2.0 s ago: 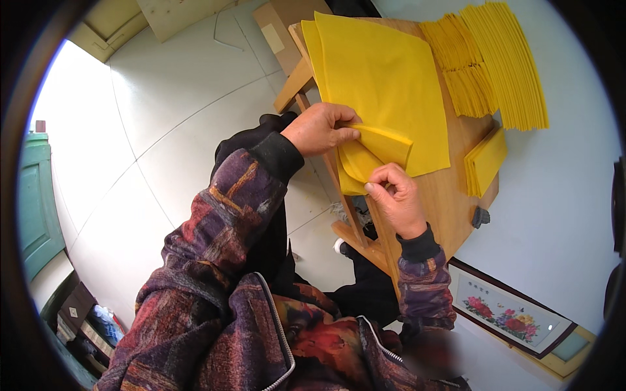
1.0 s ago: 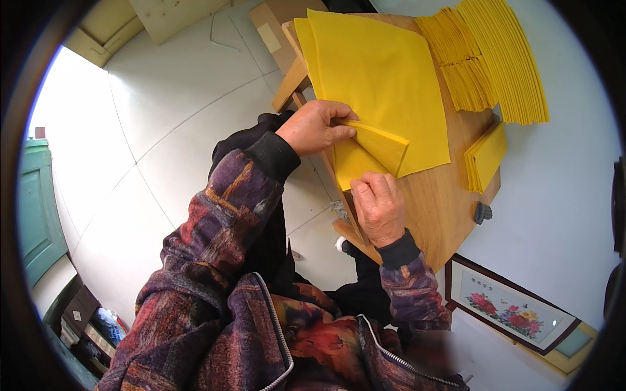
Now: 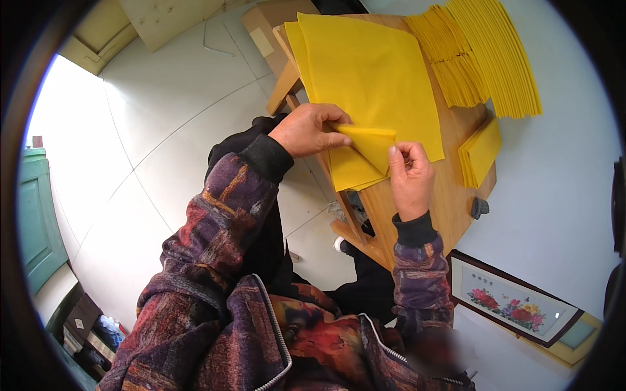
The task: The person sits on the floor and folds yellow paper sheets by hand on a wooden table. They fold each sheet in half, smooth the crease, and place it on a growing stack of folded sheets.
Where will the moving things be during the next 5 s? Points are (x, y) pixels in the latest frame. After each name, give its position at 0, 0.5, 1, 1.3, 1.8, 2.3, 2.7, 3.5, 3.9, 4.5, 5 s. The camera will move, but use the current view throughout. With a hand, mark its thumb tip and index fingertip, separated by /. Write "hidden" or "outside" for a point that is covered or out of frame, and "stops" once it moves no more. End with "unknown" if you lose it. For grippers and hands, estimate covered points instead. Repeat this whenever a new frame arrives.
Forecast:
thin bunch of yellow paper sheets: (368, 93) (369, 93) (369, 94) (369, 93) (369, 89) (369, 89) (389, 89) (414, 200) (417, 209) stops
left hand: (344, 135)/(346, 128) (343, 133)/(346, 127) (342, 134)/(346, 127) (343, 134)/(345, 127) (343, 140)/(346, 130) (331, 138)/(343, 129) (316, 128)/(339, 86) (305, 97)/(309, 67) (292, 50)/(282, 43) (301, 32)/(279, 23) (298, 28)/(281, 16)
right hand: (391, 154)/(397, 153) (352, 188)/(354, 185) (357, 186)/(359, 183) (358, 187)/(365, 187) (387, 155)/(393, 163) (372, 167)/(382, 150) (400, 157)/(411, 154) (416, 261)/(423, 264) (417, 270)/(422, 274) (413, 269)/(418, 273) (412, 269)/(417, 273)

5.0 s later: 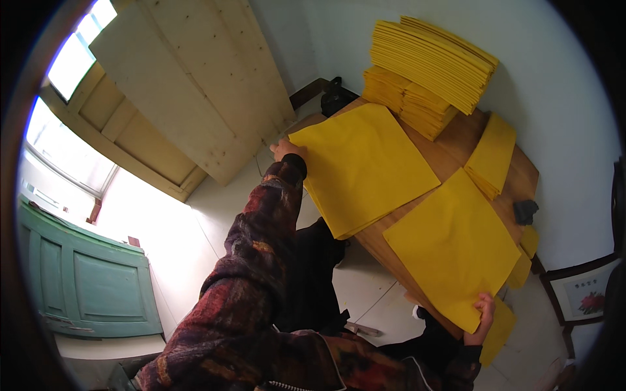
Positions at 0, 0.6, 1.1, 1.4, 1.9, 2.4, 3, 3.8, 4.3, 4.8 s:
thin bunch of yellow paper sheets: (454, 246) (453, 246) (455, 245) (454, 245) (455, 244) (453, 247) (446, 245) (444, 251) (439, 244) (442, 244)
stack of unfolded yellow paper sheets: (365, 168) (364, 171) (357, 169) (359, 170) (358, 170) (345, 157) stops
left hand: (301, 148)/(288, 145) (289, 138)/(284, 138) (282, 140)/(283, 143) (284, 148)/(280, 149) (323, 189)/(321, 168) (328, 180)/(322, 161) (384, 272)/(412, 251) (383, 272)/(403, 252) (388, 206)/(383, 189) (392, 210)/(389, 194)
right hand: (470, 307)/(477, 309) (471, 309)/(477, 311) (474, 307)/(478, 310) (473, 307)/(477, 310) (470, 307)/(475, 308) (459, 310)/(468, 308) (450, 308)/(462, 304) (456, 328)/(465, 310) (475, 284)/(483, 275) (476, 282)/(484, 274)

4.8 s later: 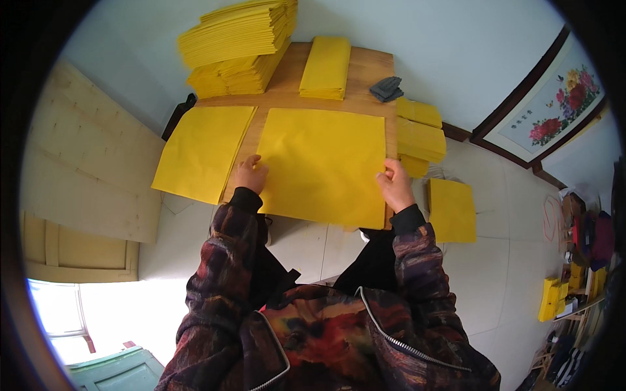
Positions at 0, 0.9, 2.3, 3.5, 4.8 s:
thin bunch of yellow paper sheets: (323, 164) (322, 163) (324, 159) (324, 173) (316, 210)
left hand: (264, 167)/(257, 157) (270, 195)/(267, 183) (310, 223)/(315, 193) (313, 225)/(309, 211) (304, 238)/(306, 219)
right hand: (377, 174)/(383, 163) (379, 199)/(383, 182) (355, 210)/(357, 193) (328, 225)/(334, 210) (323, 245)/(323, 227)

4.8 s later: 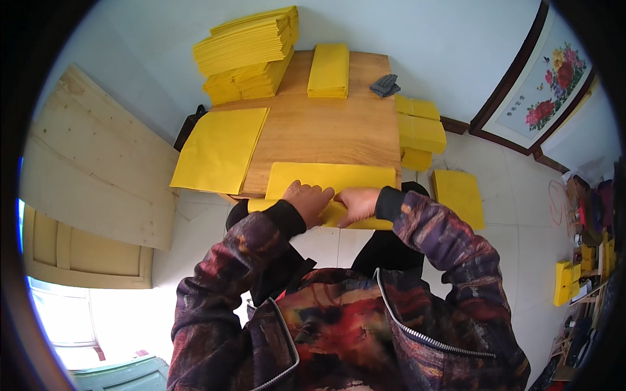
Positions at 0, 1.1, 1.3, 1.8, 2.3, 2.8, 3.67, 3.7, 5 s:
thin bunch of yellow paper sheets: (331, 194) (317, 222) (307, 232) (316, 220) (314, 220) (309, 235) (311, 222) (311, 221) (340, 119)
left hand: (320, 222)/(322, 204) (308, 241)/(314, 224) (308, 237)/(312, 218) (308, 236)/(316, 218) (309, 242)/(314, 226) (301, 243)/(305, 225) (304, 234)/(306, 223) (302, 230)/(304, 220) (351, 158)/(347, 153)
right hand: (339, 225)/(338, 210) (339, 233)/(337, 213) (335, 245)/(327, 226) (336, 230)/(333, 210) (337, 230)/(336, 212) (338, 248)/(336, 236) (332, 246)/(330, 228) (333, 246)/(330, 230) (319, 174)/(322, 153)

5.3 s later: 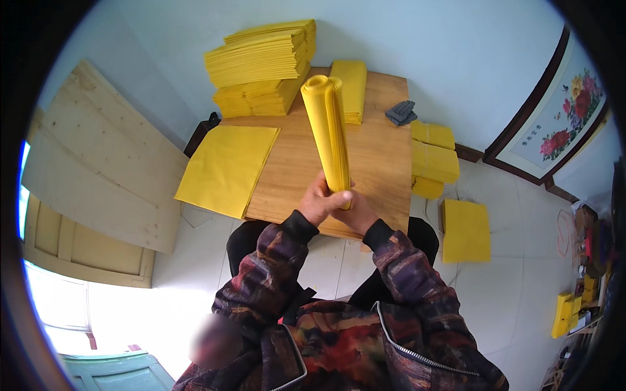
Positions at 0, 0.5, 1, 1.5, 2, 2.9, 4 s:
thin bunch of yellow paper sheets: (331, 142) (302, 181) (325, 202) (338, 185) (339, 177) (340, 180) (344, 178)
left hand: (344, 190)/(347, 178) (308, 191)/(312, 176) (316, 199)/(324, 188) (315, 209)/(320, 206) (331, 250)/(332, 229) (330, 253)/(336, 224) (280, 165)/(275, 159)
right hand: (327, 211)/(330, 191) (330, 240)/(336, 225) (353, 227)/(351, 227) (376, 175)/(376, 172) (375, 142)/(373, 140) (378, 131)/(377, 128) (408, 183)/(411, 173)

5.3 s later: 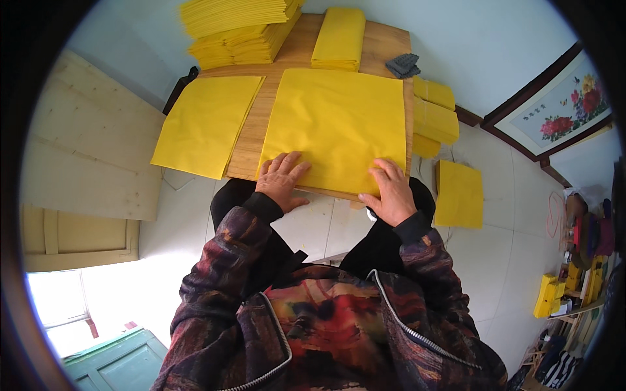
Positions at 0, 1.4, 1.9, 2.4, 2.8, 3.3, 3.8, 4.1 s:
left hand: (303, 199)/(307, 165) (263, 184)/(268, 174) (263, 156)/(264, 152) (269, 138)/(262, 136) (268, 138)/(259, 138) (269, 139)/(260, 137) (269, 134)/(259, 136) (269, 134)/(259, 133)
right hand: (365, 194)/(375, 170) (394, 184)/(392, 178) (397, 159)/(397, 156) (397, 147)/(404, 154) (396, 146)/(403, 153) (399, 145)/(406, 152) (401, 138)/(409, 144) (400, 139)/(409, 144)

